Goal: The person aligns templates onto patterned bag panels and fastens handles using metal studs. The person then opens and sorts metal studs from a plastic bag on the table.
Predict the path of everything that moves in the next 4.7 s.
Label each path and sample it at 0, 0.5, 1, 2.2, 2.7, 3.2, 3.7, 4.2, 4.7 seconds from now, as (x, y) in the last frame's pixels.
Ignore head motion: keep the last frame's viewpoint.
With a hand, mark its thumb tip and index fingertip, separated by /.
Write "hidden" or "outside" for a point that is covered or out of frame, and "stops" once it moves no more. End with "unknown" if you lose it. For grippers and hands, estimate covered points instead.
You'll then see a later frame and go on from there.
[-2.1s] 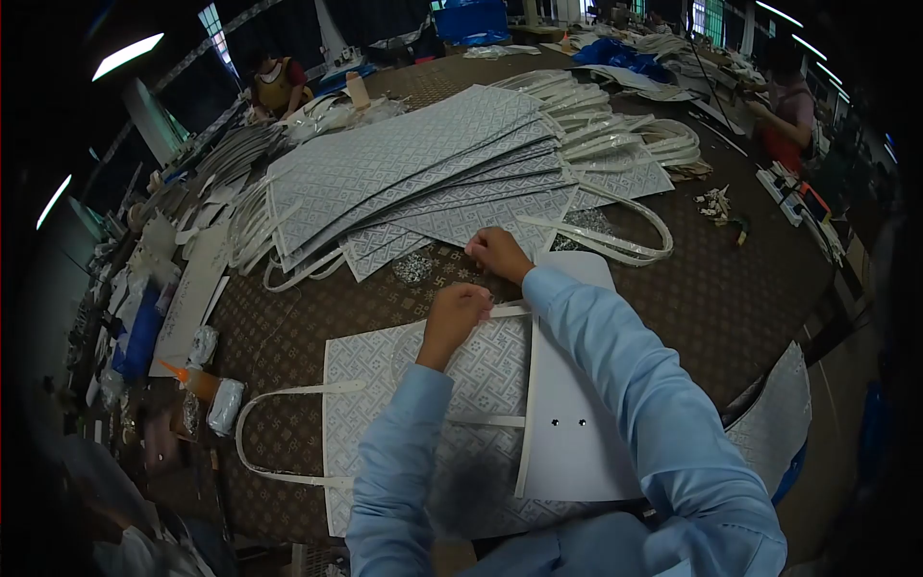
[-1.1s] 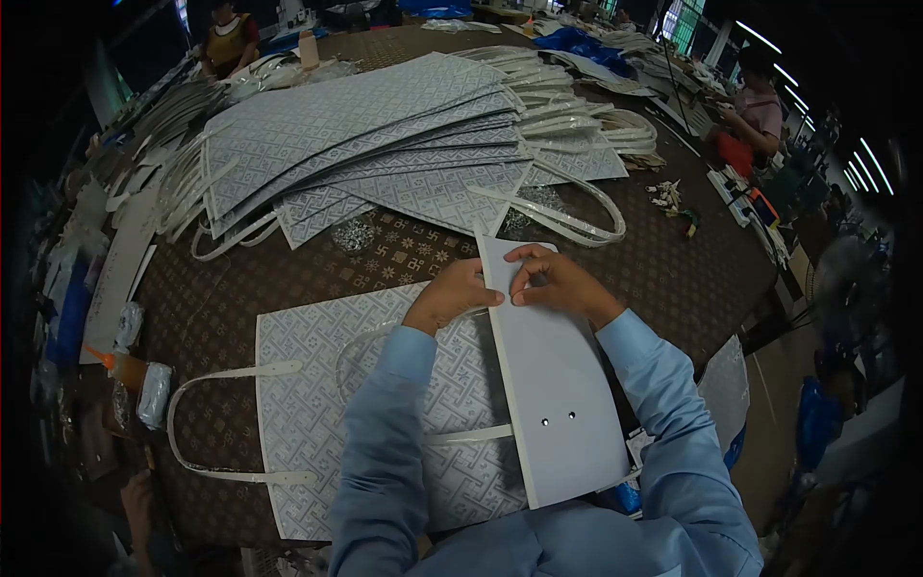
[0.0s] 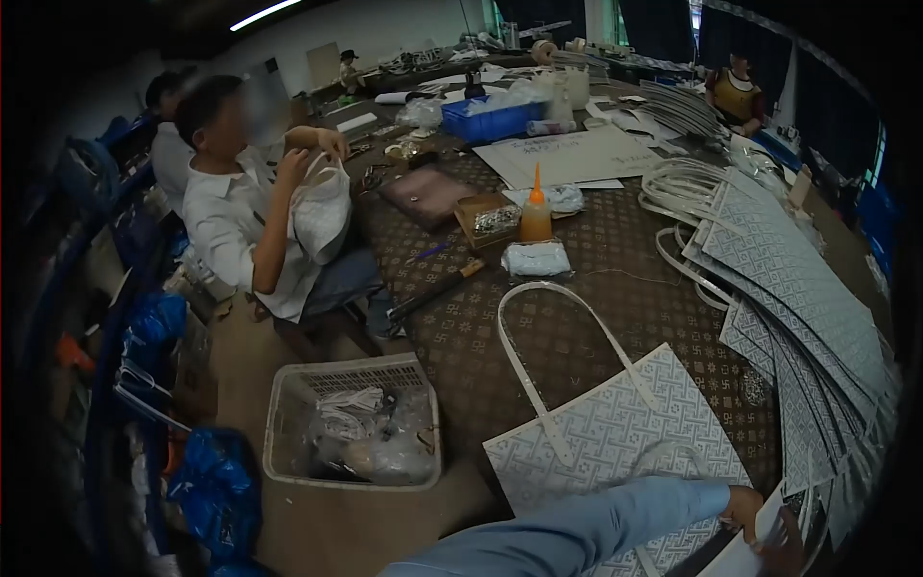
patterned white bag panel with handles: (656, 462) (673, 462) (720, 533) (729, 552) outside hidden outside outside (698, 546)
right hand: (782, 498)/(799, 468) (789, 447)/(790, 444) (761, 449)/(763, 440) (749, 562)/(752, 562) (743, 567)/(753, 570) unknown

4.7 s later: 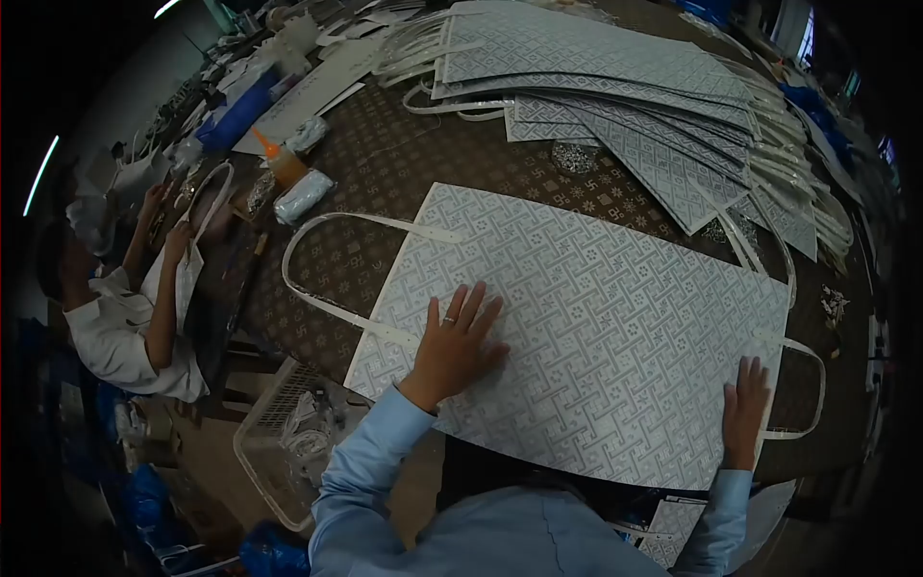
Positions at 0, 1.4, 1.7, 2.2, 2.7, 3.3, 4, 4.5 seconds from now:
patterned white bag panel with handles: (577, 335) (507, 316) stops
handful of metal studs: hidden (566, 149) (563, 139) (480, 284) (407, 271) (378, 223) (379, 225) (391, 220)
small metal stud: hidden hidden hidden hidden (463, 242) (449, 236) (441, 235) (437, 236)
left hand: (502, 351)/(497, 303) (577, 272)/(561, 241) (514, 204)/(538, 214) (474, 258)/(492, 252) (383, 244)/(412, 237) (370, 201)/(388, 194) (372, 200)/(392, 195) (377, 200)/(401, 195)
right hand: (732, 390)/(748, 363) (562, 142)/(563, 146) (559, 123)/(558, 127) (473, 296)/(465, 283) (469, 237)/(460, 244) (456, 232)/(455, 234) (448, 234)/(449, 234) (438, 238)/(447, 233)

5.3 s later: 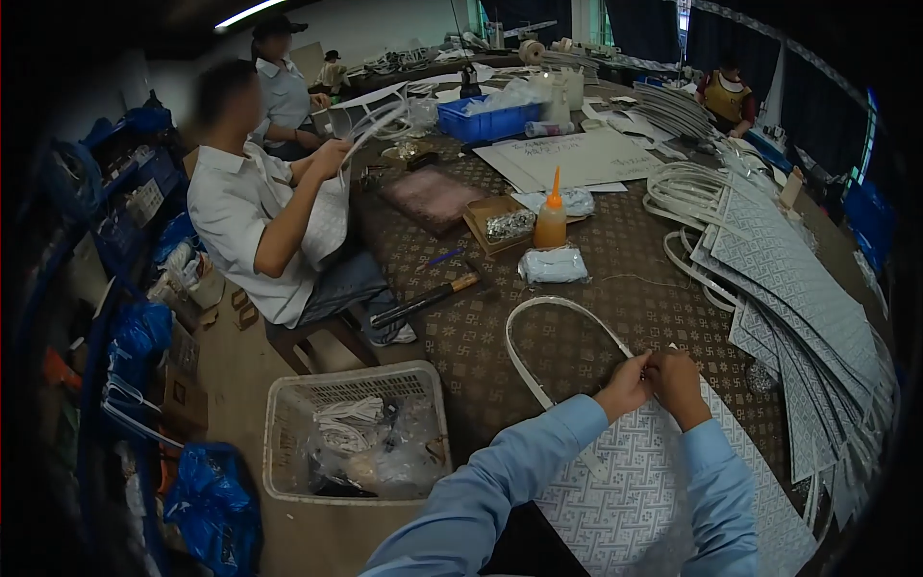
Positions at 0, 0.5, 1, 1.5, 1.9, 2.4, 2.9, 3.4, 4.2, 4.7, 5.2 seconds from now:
handful of metal studs: (643, 376) (640, 376) (626, 356) (634, 358) stops
small metal stud: hidden hidden hidden hidden hidden hidden hidden (636, 353) (601, 461) (597, 469) (601, 472)
left hand: (647, 350)/(657, 354) (640, 343)/(651, 348) (633, 330)/(648, 336) (635, 331)/(651, 340) (636, 334)/(652, 342) (629, 333)/(655, 338) (637, 334)/(662, 338) (632, 330)/(658, 330) (640, 336)/(648, 328) stops
right hand: (651, 370)/(652, 366) (649, 360)/(652, 359) (668, 386)/(669, 387) (664, 388)/(665, 389) (659, 388)/(666, 389) (672, 371)/(677, 380) (651, 369)/(653, 362) (641, 360)/(648, 362) (609, 463)/(612, 459) (601, 473)/(609, 468) (604, 478)/(606, 473)

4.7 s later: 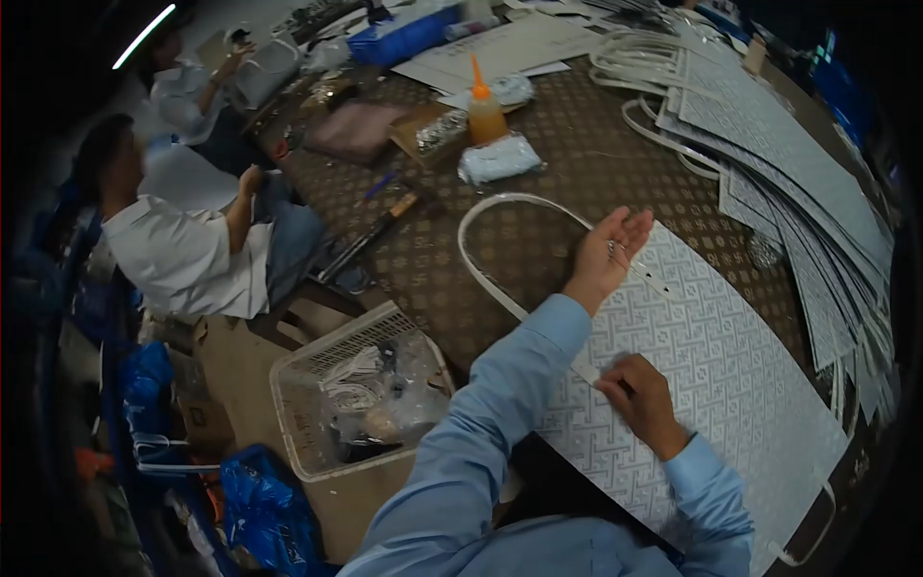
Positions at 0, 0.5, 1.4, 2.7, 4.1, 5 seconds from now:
small metal stud: hidden hidden hidden hidden (729, 290) (696, 255)
left hand: (619, 216)/(629, 209) (616, 217)/(626, 209) (616, 219)/(630, 215) (607, 215)/(644, 216) (595, 208)/(630, 209) (605, 209)/(648, 212)
right hand: (602, 389)/(609, 383) (606, 395)/(607, 388) (602, 398)/(602, 389) (622, 258)/(623, 248) (729, 292)/(727, 291) (700, 268)/(700, 257)

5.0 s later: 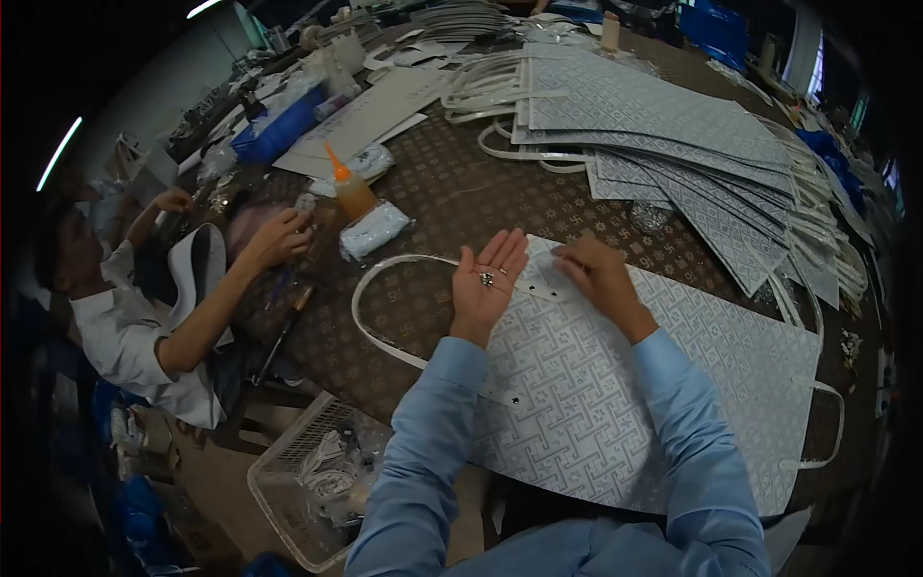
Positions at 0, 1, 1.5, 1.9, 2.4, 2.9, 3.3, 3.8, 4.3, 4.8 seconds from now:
handful of metal studs: (487, 278) (455, 271) (455, 271) (460, 272) (453, 279) (448, 276) (444, 279) (453, 281) hidden hidden
small metal stud: (555, 255) (498, 326) (487, 393) (487, 389) (490, 390) (493, 392) (495, 393) (495, 393) hidden hidden
left hand: (466, 246)/(507, 232) (431, 249)/(457, 235) (430, 249)/(457, 235) (440, 246)/(466, 234) (443, 251)/(461, 240) (442, 250)/(458, 236) (427, 254)/(447, 239) (435, 254)/(457, 242) unknown
right hand: (564, 265)/(561, 255) (506, 328)/(500, 327) (494, 390)/(490, 390) (496, 391)/(495, 388) (493, 385)/(496, 385) (490, 388)/(482, 371) (519, 397)/(518, 385) (510, 446)/(514, 393) (525, 421)/(534, 399) (571, 445)/(568, 422)

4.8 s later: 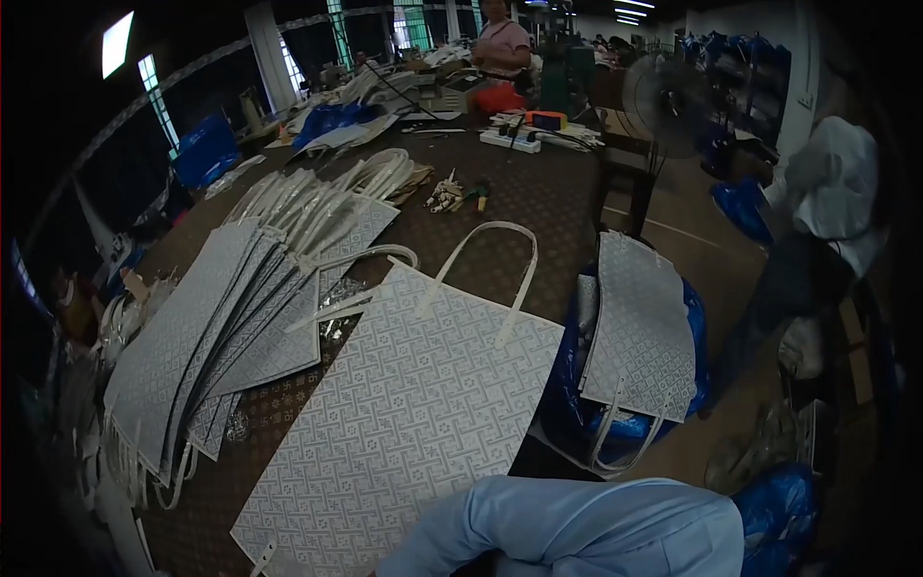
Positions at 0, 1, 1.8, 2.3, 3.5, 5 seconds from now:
small metal stud: hidden hidden hidden hidden (394, 328) (416, 308)
left hand: (229, 531)/(227, 515) (410, 322)/(431, 305) (392, 319)/(408, 314) (392, 319)/(410, 312) (388, 319)/(401, 305) (362, 327)/(367, 317)
right hand: outside (437, 336)/(434, 333) (430, 289)/(430, 291) (428, 295)/(429, 294) (404, 335)/(403, 331) (420, 308)/(421, 308)

